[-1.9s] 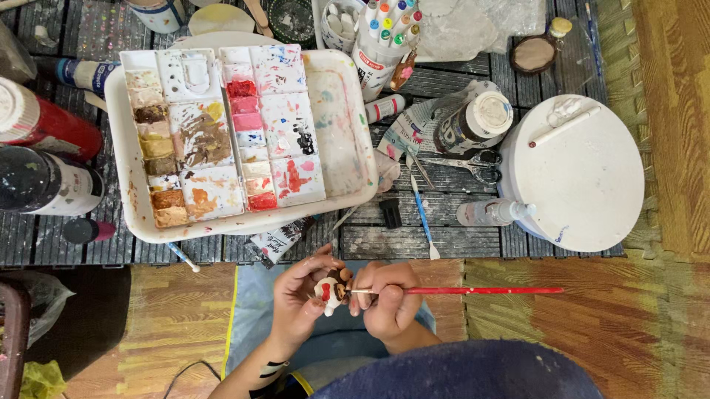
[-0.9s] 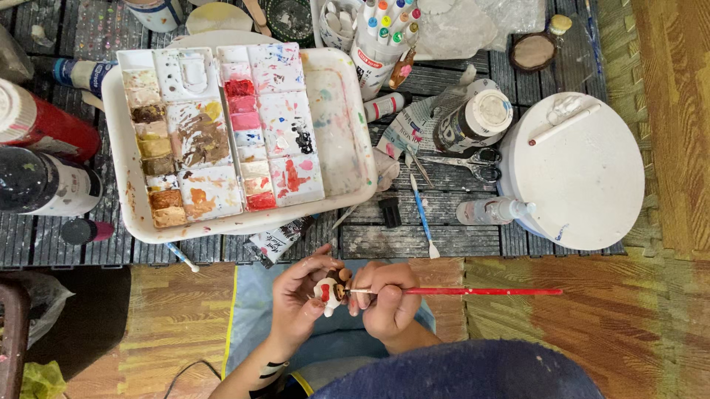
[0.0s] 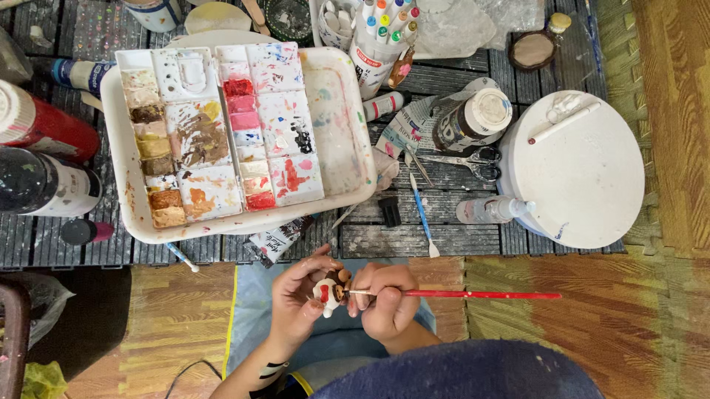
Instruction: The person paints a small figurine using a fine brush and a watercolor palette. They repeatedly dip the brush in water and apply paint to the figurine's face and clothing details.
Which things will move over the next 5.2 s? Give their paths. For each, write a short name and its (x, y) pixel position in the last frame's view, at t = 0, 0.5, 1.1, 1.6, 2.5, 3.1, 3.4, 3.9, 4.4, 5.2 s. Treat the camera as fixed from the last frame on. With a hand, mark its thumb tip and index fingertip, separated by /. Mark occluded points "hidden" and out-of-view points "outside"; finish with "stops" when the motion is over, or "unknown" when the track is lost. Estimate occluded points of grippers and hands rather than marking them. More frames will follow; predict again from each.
small figurine with white hood and red bow: (330, 293) (320, 281) (316, 287) (317, 289) (246, 254) (267, 251) (298, 253) (321, 287) stops
fine red-handled paintbrush: (454, 294) (445, 254) (416, 249) (417, 251) (366, 133) (370, 139) (413, 203) (428, 271) (437, 288) (435, 283)
left hand: (319, 305)/(333, 263) (287, 274)/(334, 266) (287, 269)/(334, 280) (290, 272)/(335, 281) (210, 249)/(253, 239) (263, 255)/(262, 230) (309, 275)/(293, 231) (341, 307)/(306, 260) (346, 308)/(307, 265) (346, 306)/(308, 265)
right hand: (393, 297)/(374, 290) (416, 244)/(403, 245) (360, 265)/(355, 270) (357, 271)/(353, 274) (320, 129)/(323, 133) (325, 137)/(325, 142) (379, 198)/(368, 197) (373, 284)/(361, 282) stops

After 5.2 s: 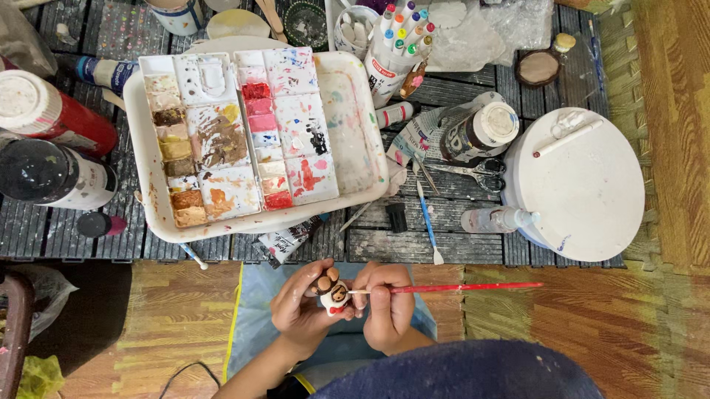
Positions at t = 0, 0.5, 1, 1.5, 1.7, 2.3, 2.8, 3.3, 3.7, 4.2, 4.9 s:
small figurine with white hood and red bow: (334, 293) (334, 292) (335, 292) (328, 283) (314, 274) (301, 275) (299, 277) (305, 252) (308, 249) (308, 252) (314, 255)
fine red-handled paintbrush: (445, 288) (445, 286) (446, 285) (450, 267) (459, 264) (427, 269) (424, 256) (456, 248) (448, 274) (443, 273) (444, 261)
left hand: (354, 308)/(319, 267) (355, 310)/(319, 269) (355, 310)/(320, 269) (325, 307)/(326, 254) (283, 278)/(334, 257) (277, 253)/(324, 283) (278, 255)/(318, 288) (281, 242)/(325, 238) (286, 252)/(323, 228) (286, 238)/(330, 242) (296, 235)/(337, 252)
right hand: (382, 291)/(369, 288) (386, 290)/(372, 287) (387, 290)/(372, 287) (422, 277)/(400, 278) (432, 262)/(416, 261) (375, 274)/(370, 272) (372, 267)/(368, 266) (410, 241)/(403, 242) (432, 244)/(419, 230) (411, 246)/(406, 241) (405, 247)/(398, 248)

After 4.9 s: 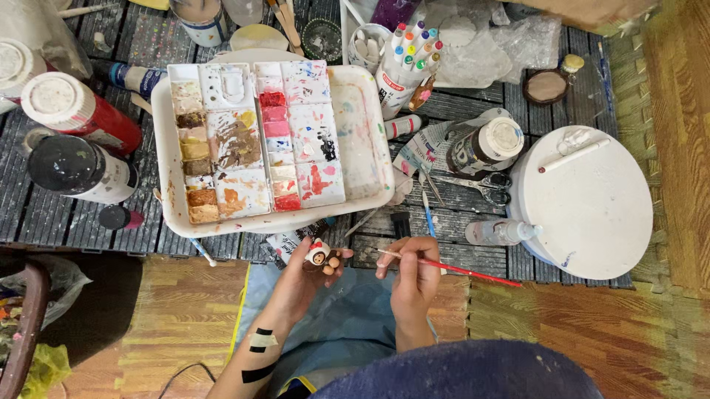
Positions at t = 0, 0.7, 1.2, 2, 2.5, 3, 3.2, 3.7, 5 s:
small figurine with white hood and red bow: (322, 257) (320, 257) (320, 256) (316, 258) (260, 254) (235, 258) (247, 255) (272, 263) (279, 285)
fine red-handled paintbrush: (448, 267) (448, 267) (448, 267) (447, 267) (447, 269) (428, 266) (426, 267) (433, 258) (422, 253)
left hand: (305, 237)/(344, 256) (304, 237)/(346, 251) (301, 240)/(343, 250) (293, 242)/(336, 250) (241, 235)/(271, 241) (209, 233)/(252, 253) (218, 239)/(263, 246) (243, 253)/(282, 250) (255, 262)/(299, 286)
right hand: (410, 252)/(404, 253) (416, 251)/(405, 252) (416, 251)/(407, 252) (415, 250)/(405, 251) (426, 248)/(419, 243) (410, 246)/(389, 245) (388, 254)/(386, 249) (406, 253)/(401, 258) (392, 248)/(386, 259)

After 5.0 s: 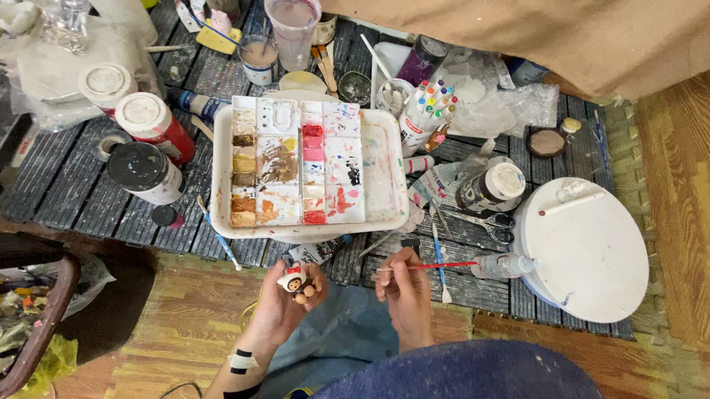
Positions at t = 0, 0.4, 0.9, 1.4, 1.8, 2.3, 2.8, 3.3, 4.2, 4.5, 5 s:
small figurine with white hood and red bow: (296, 283) (308, 279) (316, 287) (311, 286) (302, 282) (224, 247) (202, 220) (207, 205) (234, 182) (238, 182) (232, 195)
fine red-handled paintbrush: (427, 267) (426, 268) (428, 271) (418, 266) (419, 270) (415, 169) (281, 50) (276, 41) (274, 59) (273, 57) (282, 63)
left hand: (279, 258)/(313, 286) (291, 286)/(320, 263) (328, 311)/(313, 266) (332, 297)/(295, 275) (323, 293)/(286, 272) (248, 249)/(202, 238) (229, 222)/(181, 209) (236, 205)/(183, 195) (263, 181)/(211, 171) (268, 180)/(213, 174) (266, 196)/(208, 184)
right hand: (400, 260)/(395, 271) (403, 258)/(391, 262) (404, 259)/(396, 262) (394, 264)/(388, 268) (389, 264)/(386, 268) (367, 158)/(373, 160) (273, 58)/(279, 59) (269, 41)/(280, 50) (270, 67)/(278, 64) (271, 59)/(274, 58) (276, 70)/(290, 70)

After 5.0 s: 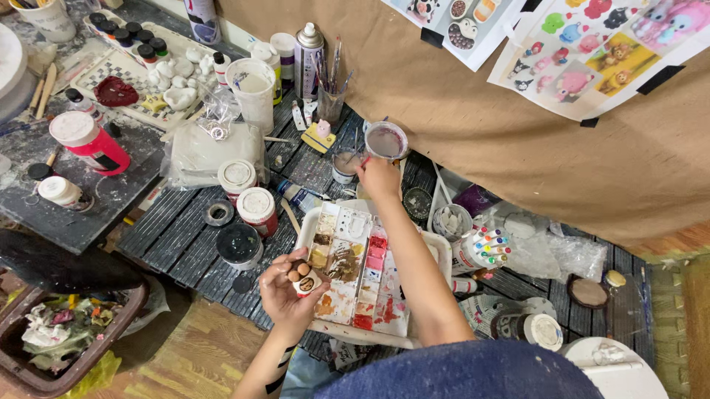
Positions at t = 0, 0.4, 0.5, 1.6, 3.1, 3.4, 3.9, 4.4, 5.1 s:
small figurine with white hood and red bow: (303, 278) (313, 280) (312, 280) (315, 284) (303, 262) (309, 272) (308, 270) (311, 269) (295, 281)
fine red-handled paintbrush: (362, 163) (361, 161) (360, 162) (363, 156) (369, 166) (367, 167) (367, 167) (370, 169) (379, 160)
left hand: (328, 285)/(289, 266) (335, 286)/(299, 270) (336, 283)/(299, 273) (338, 292)/(304, 274) (301, 277)/(313, 252) (317, 277)/(326, 260) (284, 262)/(335, 259) (286, 265)/(329, 260) (263, 270)/(316, 280)
right hand: (356, 168)/(367, 170) (358, 161)/(366, 167) (357, 159)/(364, 162) (356, 158)/(361, 163) (365, 165)/(364, 164) (362, 168)/(362, 164) (365, 166)/(363, 163) (367, 170)/(367, 166) (377, 160)/(377, 159)

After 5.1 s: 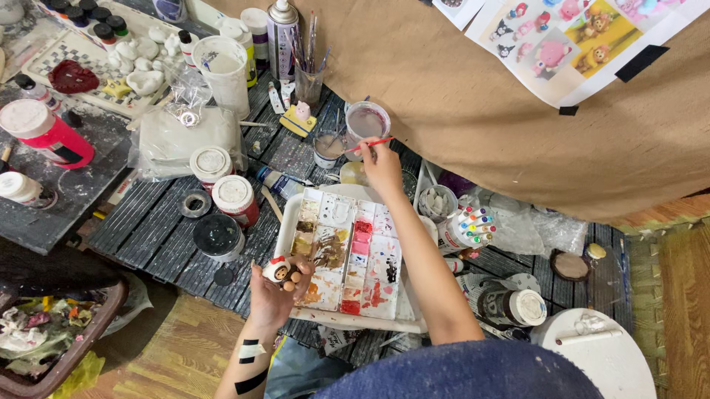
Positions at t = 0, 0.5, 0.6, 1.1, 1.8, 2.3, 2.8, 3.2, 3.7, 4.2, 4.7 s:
small figurine with white hood and red bow: (282, 273) (260, 295) (258, 297) (271, 340) (256, 337) (265, 334) (270, 333) (267, 332) (256, 334) (278, 341) (274, 339)
fine red-handled paintbrush: (364, 146) (399, 168) (419, 195) (441, 322) (362, 303) (362, 305) (368, 297) (368, 298) outside outside (351, 366)
small clear spray bottle: hidden hidden hidden (524, 396) (524, 396) (524, 396) (524, 396) (524, 396) (524, 396) (534, 392) (341, 317)
left hand: (248, 263)/(303, 271) (224, 291)/(283, 284) (226, 295)/(278, 283) (247, 334)/(293, 328) (229, 331)/(277, 324) (238, 329)/(275, 323) (245, 326)/(291, 322) (243, 325)/(286, 322) (245, 345)/(265, 315) (261, 350)/(286, 321) (259, 347)/(286, 320)
right hand: (361, 146)/(361, 145) (392, 168)/(394, 168) (413, 191)/(417, 191) (427, 313)/(425, 313) (344, 302)/(345, 299) (344, 303)/(343, 300) (349, 296)/(352, 294) (350, 298)/(351, 295) outside (510, 371)/outside (342, 349)/(335, 318)

